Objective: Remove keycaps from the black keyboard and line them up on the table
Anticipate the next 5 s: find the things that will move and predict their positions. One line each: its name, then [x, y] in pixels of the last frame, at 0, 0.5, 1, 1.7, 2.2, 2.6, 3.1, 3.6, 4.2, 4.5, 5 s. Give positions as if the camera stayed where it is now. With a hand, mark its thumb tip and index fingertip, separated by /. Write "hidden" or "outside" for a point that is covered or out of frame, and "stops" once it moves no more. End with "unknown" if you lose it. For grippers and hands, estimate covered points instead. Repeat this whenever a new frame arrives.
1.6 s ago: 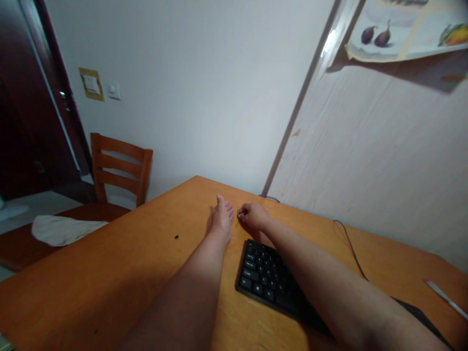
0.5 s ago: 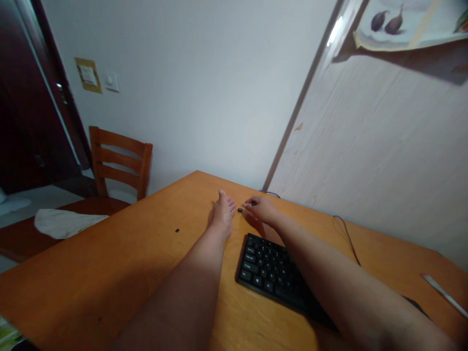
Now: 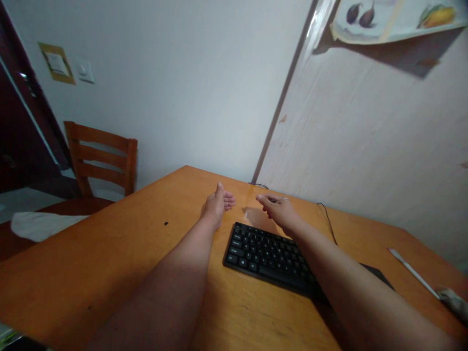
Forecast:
black-handled wire keycap puller: [273, 200] [295, 208] [286, 211] [287, 211] [288, 210] [289, 209] [289, 210] [286, 206] [294, 200] [323, 193] [342, 200]
left hand: [219, 183]/[232, 197] [239, 190]/[238, 206] [244, 195]/[241, 211] [250, 200]/[244, 213] [254, 205]/[246, 216] [261, 208]/[258, 216] [266, 214]/[261, 214] [268, 215]/[264, 216] [262, 204]/[258, 211] [255, 200]/[251, 210] [254, 202]/[249, 214]
right hand: [259, 195]/[258, 203] [279, 206]/[284, 211] [271, 209]/[271, 213] [272, 208]/[273, 215] [273, 208]/[275, 215] [275, 206]/[276, 213] [274, 208]/[275, 213] [276, 206]/[275, 206] [283, 202]/[282, 204] [308, 194]/[308, 198] [327, 211]/[332, 211]

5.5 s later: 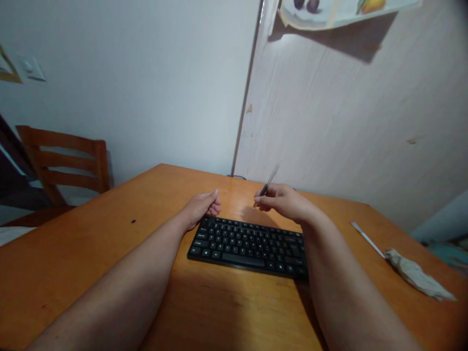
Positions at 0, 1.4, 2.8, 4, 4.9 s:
black-handled wire keycap puller: [264, 190] [227, 208] stops
right hand: [255, 201]/[256, 202] [218, 216]/[220, 215] [219, 217]/[219, 215] [219, 217]/[221, 217] [220, 219]/[220, 219]

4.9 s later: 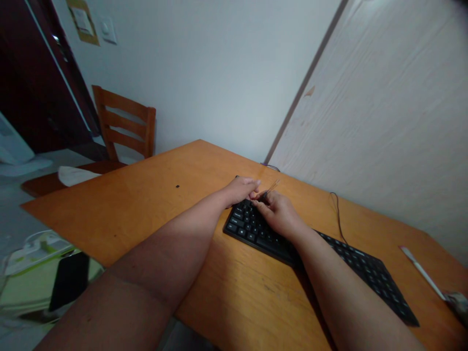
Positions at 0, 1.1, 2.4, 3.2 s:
black-handled wire keycap puller: [263, 196] [273, 189] [284, 185] [292, 189]
small black keycap: hidden [256, 200] [265, 190] [264, 184]
left hand: [262, 183]/[258, 194] [261, 190]/[254, 198] [270, 185]/[267, 189] [267, 183]/[263, 184]
right hand: [257, 203]/[255, 203] [262, 194]/[261, 197] [274, 186]/[270, 189] [281, 183]/[277, 184]

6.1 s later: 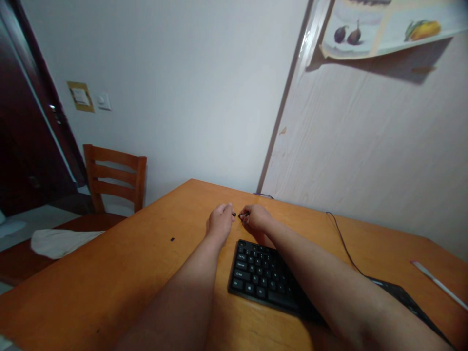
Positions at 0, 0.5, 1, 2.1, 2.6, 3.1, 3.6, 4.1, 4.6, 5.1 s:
black-handled wire keycap puller: [246, 213] [252, 210] [289, 214] [293, 211] [293, 214] [281, 223] [274, 230] stops
right hand: [242, 218]/[242, 217] [245, 212]/[245, 213] [274, 211]/[273, 217] [281, 216]/[277, 213] [280, 215]/[276, 216] [271, 230]/[273, 235] [266, 242]/[266, 244] stops

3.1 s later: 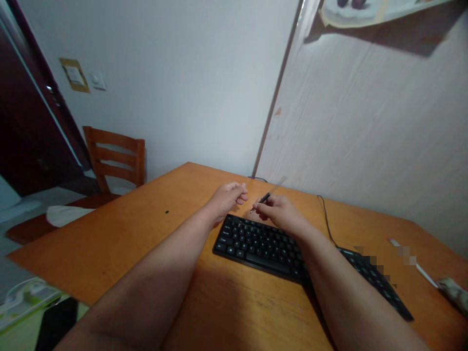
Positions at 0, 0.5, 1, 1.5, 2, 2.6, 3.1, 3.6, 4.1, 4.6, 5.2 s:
black-handled wire keycap puller: [264, 199] [258, 207] [257, 208] [256, 208] [256, 208] [255, 210] stops
left hand: [246, 186]/[246, 194] [246, 193]/[244, 200] [248, 197]/[246, 203] [251, 198]/[247, 205] [251, 198]/[248, 205] [251, 202]/[248, 208] [250, 202]/[248, 209] [250, 203]/[247, 210] [253, 197]/[250, 205] [267, 206]/[266, 197] [268, 207]/[264, 202]
right hand: [254, 205]/[257, 210] [250, 216]/[251, 218] [250, 217]/[250, 218] [249, 217]/[249, 218] [248, 217]/[249, 218] [248, 219]/[249, 221] [248, 219]/[250, 221] [249, 217]/[251, 219] [249, 219]/[251, 222] [248, 221]/[247, 219] [251, 219]/[252, 219]

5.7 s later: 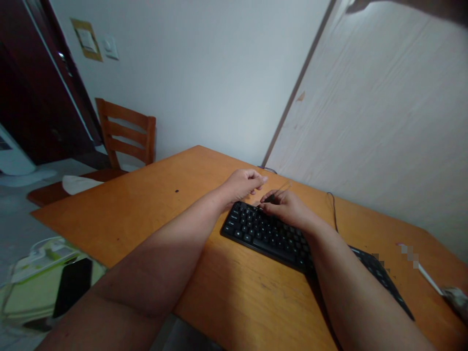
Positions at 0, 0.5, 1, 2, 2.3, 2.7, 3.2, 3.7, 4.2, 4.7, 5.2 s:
left hand: [267, 180]/[263, 185] [254, 181]/[250, 186] [253, 186]/[250, 191] [253, 188]/[250, 193] [253, 188]/[250, 193] [254, 188]/[251, 193] [253, 187]/[251, 193] [254, 189]/[251, 193] stops

